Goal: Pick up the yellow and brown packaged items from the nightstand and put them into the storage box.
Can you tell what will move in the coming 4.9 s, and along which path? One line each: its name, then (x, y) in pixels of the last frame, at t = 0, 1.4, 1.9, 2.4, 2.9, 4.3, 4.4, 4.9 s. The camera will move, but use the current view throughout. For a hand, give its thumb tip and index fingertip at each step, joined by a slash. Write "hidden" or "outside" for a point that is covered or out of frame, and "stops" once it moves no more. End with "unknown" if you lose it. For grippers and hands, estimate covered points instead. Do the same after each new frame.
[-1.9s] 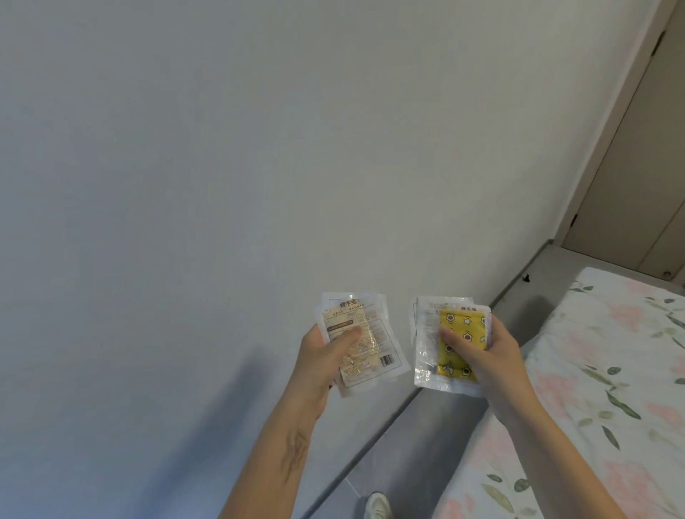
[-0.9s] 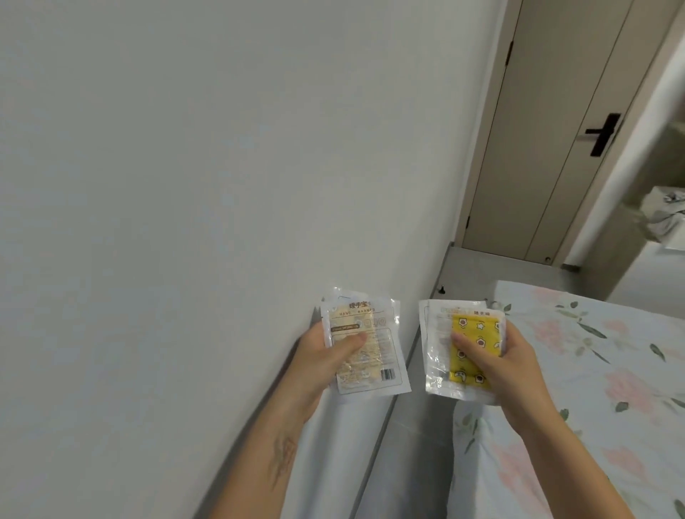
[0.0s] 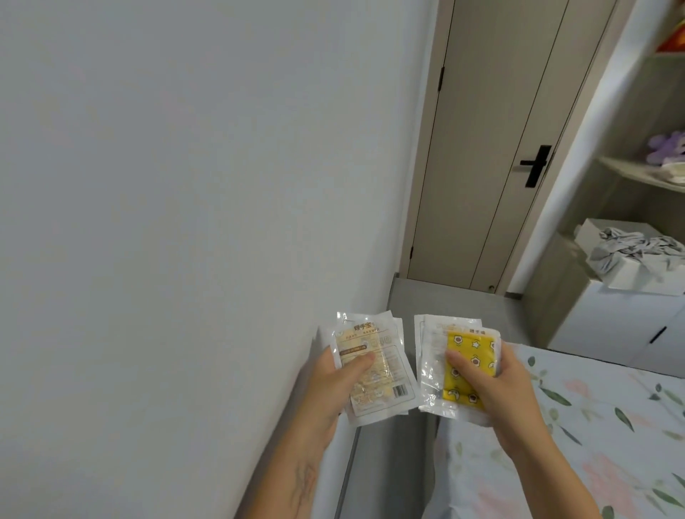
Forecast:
bunch of brown-labelled packets: (374, 366) (448, 186) (468, 155) (506, 158) (555, 161) (683, 130) hidden hidden
bunch of yellow patterned packets: (459, 367) (496, 186) (499, 156) (537, 158) (586, 163) outside outside outside
left hand: (372, 359)/(375, 348) (447, 182)/(450, 178) (470, 151)/(472, 149) (507, 155)/(510, 153) (559, 157)/(562, 157) outside outside outside
right hand: (446, 353)/(460, 342) (492, 180)/(499, 177) (497, 150)/(504, 148) (537, 153)/(545, 152) (587, 158)/(596, 157) outside outside outside

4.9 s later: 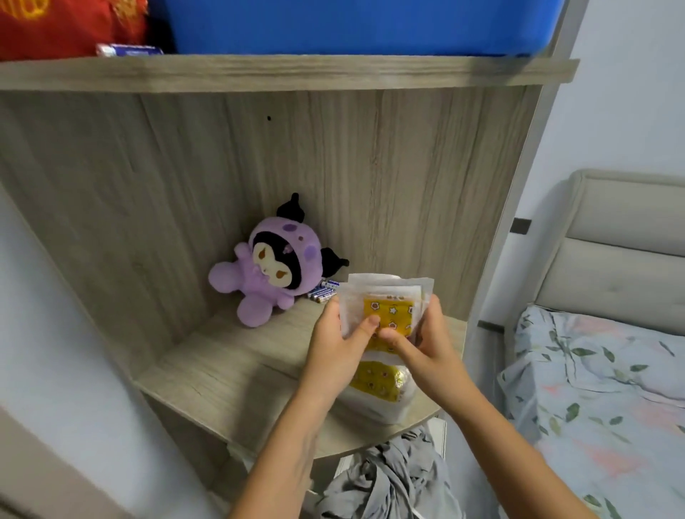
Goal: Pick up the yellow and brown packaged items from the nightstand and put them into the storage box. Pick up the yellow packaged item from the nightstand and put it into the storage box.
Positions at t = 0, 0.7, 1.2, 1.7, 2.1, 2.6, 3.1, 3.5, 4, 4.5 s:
bunch of yellow patterned packets: (386, 319) (410, 293) (391, 299) (389, 304) (393, 301) (401, 307) (405, 307) (399, 306) stops
left hand: (377, 311)/(369, 294) (359, 328)/(360, 306) (392, 332)/(396, 314) (391, 336)/(394, 318) (375, 311)/(372, 291) (382, 291)/(384, 276) (372, 303)/(402, 261) (372, 296)/(383, 279) (383, 291)/(392, 276) (493, 359)/(509, 357)
right hand: (381, 330)/(393, 300) (410, 297)/(415, 276) (388, 300)/(391, 280) (392, 300)/(396, 292) (401, 309)/(403, 290) (411, 311)/(403, 290) (420, 305)/(417, 299) (423, 304)/(418, 302) (426, 291)/(422, 289) (522, 388)/(517, 381)

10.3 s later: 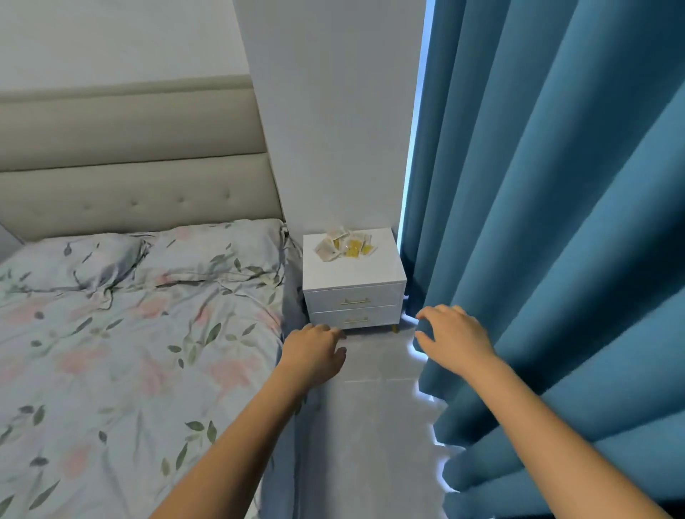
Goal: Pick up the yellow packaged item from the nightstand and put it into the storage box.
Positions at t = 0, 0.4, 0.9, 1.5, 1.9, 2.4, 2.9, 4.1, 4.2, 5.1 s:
bunch of yellow patterned packets: (353, 248) (353, 248) (353, 248) (353, 248) (351, 247) (352, 240) (314, 254) (312, 257) (311, 258) (313, 248)
bunch of yellow patterned packets: hidden hidden hidden (324, 230) (324, 230) (324, 230) (324, 230) (324, 230) (324, 230) (336, 237)
left hand: (344, 340)/(343, 328) (344, 256)/(342, 251) (325, 227)/(325, 229) (328, 242)/(331, 245) (326, 257)/(330, 258) (339, 241)/(334, 243) (314, 250)/(304, 251) (312, 254)/(314, 255) (308, 255)/(311, 257) (313, 245)/(314, 247)
right hand: (417, 323)/(416, 308) (399, 240)/(399, 236) (367, 206)/(368, 204) (354, 240)/(357, 238) (345, 248)/(355, 249) (353, 238)/(355, 236) (318, 248)/(330, 238) (321, 255)/(321, 254) (319, 247)/(323, 245) (337, 240)/(337, 241)

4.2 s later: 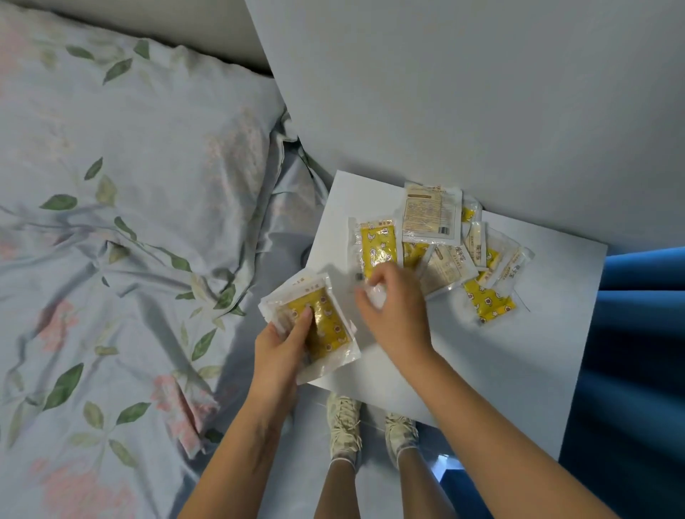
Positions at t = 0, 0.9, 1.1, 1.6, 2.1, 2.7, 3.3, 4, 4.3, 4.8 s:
bunch of yellow patterned packets: (314, 325) (323, 320) (342, 322) (359, 327) (357, 341) outside hidden hidden hidden hidden
bunch of yellow patterned packets: (378, 249) (425, 288) (482, 309) (480, 312) (497, 353) hidden hidden hidden hidden hidden
left hand: (310, 311)/(318, 309) (329, 311)/(333, 301) (346, 314)/(351, 304) (366, 317)/(368, 307) (368, 330)/(364, 320) outside/(452, 452) unknown
right hand: (355, 288)/(370, 282) (421, 283)/(423, 278) (473, 311)/(479, 308) (465, 311)/(486, 307) (476, 331)/(487, 319) unknown

